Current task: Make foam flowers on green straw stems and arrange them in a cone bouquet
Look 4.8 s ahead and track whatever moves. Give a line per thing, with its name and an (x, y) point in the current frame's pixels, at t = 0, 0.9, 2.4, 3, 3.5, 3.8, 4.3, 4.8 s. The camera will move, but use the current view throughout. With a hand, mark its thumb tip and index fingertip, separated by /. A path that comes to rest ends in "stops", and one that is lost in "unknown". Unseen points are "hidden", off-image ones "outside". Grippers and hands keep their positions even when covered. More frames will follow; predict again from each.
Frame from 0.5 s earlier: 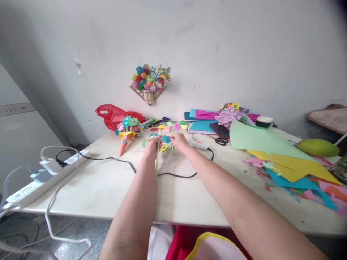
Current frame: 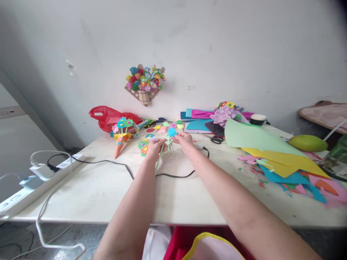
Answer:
right hand: (175, 136)/(174, 135) (173, 136)/(168, 135) (172, 138)/(168, 137) (171, 138)/(169, 135) (170, 138)/(170, 142) (169, 139)/(171, 142) (170, 139)/(168, 136) (173, 138)/(170, 129)

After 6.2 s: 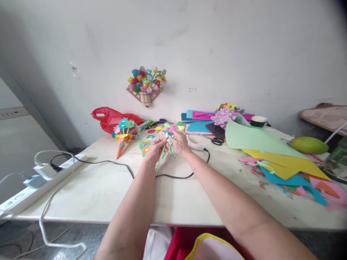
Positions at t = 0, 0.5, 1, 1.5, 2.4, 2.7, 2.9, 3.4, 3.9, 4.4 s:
blue foam flower: (168, 133) (150, 126) (146, 123) (168, 110) (145, 123) (143, 126) (144, 127) (151, 126) stops
light green straw stem: (162, 152) (159, 151) (155, 142) (172, 132) (161, 139) (159, 139) (158, 141) (167, 142) stops
left hand: (168, 140)/(168, 142) (155, 132)/(153, 133) (152, 132)/(152, 134) (162, 139)/(158, 143) (163, 136)/(161, 142) (163, 136)/(162, 141) (165, 136)/(165, 141) (167, 137)/(165, 141) stops
right hand: (171, 137)/(167, 132) (160, 146)/(162, 152) (159, 153)/(160, 156) (172, 139)/(172, 143) (169, 148)/(173, 152) (186, 132)/(185, 136) (208, 134)/(205, 132) (215, 138)/(215, 138) (208, 141)/(209, 139) (208, 144)/(208, 141)

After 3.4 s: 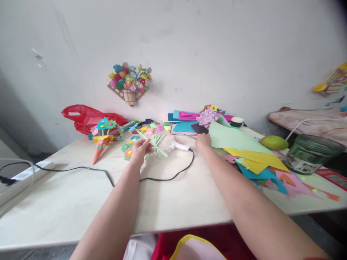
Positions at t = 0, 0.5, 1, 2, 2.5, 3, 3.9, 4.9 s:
black-handled scissors: hidden hidden hidden (163, 149) (161, 148) (160, 147) (159, 147) (186, 133)
blue foam flower: (134, 127) (135, 128) (133, 129) (110, 143) (119, 140) (119, 139) (119, 139) (134, 141)
light green straw stem: (151, 144) (152, 143) (152, 144) (133, 141) (140, 140) (140, 140) (140, 140) (137, 147)
left hand: (151, 139)/(149, 142) (153, 140)/(150, 143) (151, 140)/(148, 144) (134, 138)/(133, 141) (141, 140)/(140, 141) (141, 140)/(140, 141) (141, 139)/(140, 140) (141, 146)/(138, 148)
right hand: (200, 138)/(199, 138) (193, 142)/(194, 140) (193, 144)/(193, 141) (156, 153)/(163, 153) (155, 150)/(160, 151) (155, 151)/(159, 152) (154, 150)/(157, 151) (183, 134)/(187, 134)

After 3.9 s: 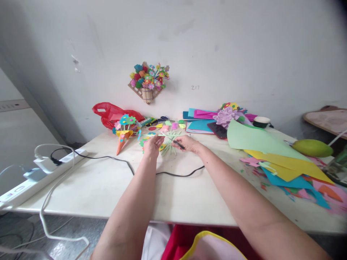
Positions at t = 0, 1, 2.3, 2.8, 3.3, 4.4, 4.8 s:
black-handled scissors: (177, 143) (203, 131) (210, 139) (208, 143) (212, 144) stops
blue foam flower: (139, 134) (152, 136) hidden hidden hidden (134, 144) (134, 144)
light green straw stem: (158, 135) (155, 141) hidden (138, 143) hidden (139, 150) (139, 150)
light green straw stem: hidden hidden hidden hidden (169, 145) (166, 146) (162, 143)
left hand: (158, 135)/(157, 136) (158, 142)/(155, 143) unknown
right hand: (170, 145)/(174, 147) (199, 132)/(203, 132) (210, 143)/(212, 140) (208, 138)/(211, 136) (181, 138)/(181, 140) (173, 145)/(168, 146) (167, 145)/(165, 146)

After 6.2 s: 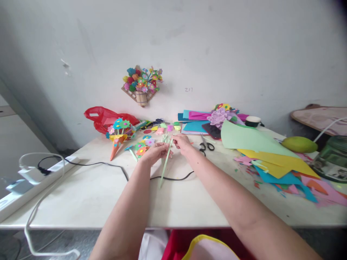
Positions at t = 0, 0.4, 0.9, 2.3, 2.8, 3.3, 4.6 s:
white hot glue gun: (194, 146) (194, 146) (194, 146) (188, 133) (185, 136) stops
light green straw stem: (166, 162) (159, 162) stops
left hand: (170, 146)/(171, 149) (168, 145)/(169, 146) (170, 146)/(168, 147) (164, 142)/(163, 144) stops
right hand: (171, 136)/(173, 140) (172, 139)/(166, 135) (170, 141)/(168, 142) (184, 138)/(187, 140) (181, 136)/(183, 142) (179, 138)/(183, 143) (179, 138)/(185, 144)

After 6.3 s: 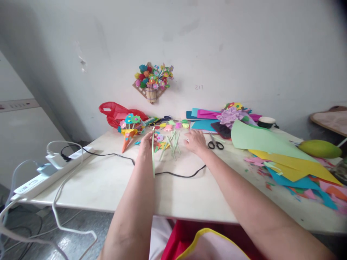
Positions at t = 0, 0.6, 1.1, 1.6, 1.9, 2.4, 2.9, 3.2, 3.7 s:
white hot glue gun: (188, 141) (196, 142) stops
light green straw stem: (153, 151) (151, 152) (151, 152) (148, 152) (146, 152) (147, 151) (148, 152) (146, 152) (144, 153)
right hand: (185, 141)/(185, 137) (168, 145)/(162, 144) (157, 148)/(157, 150) unknown

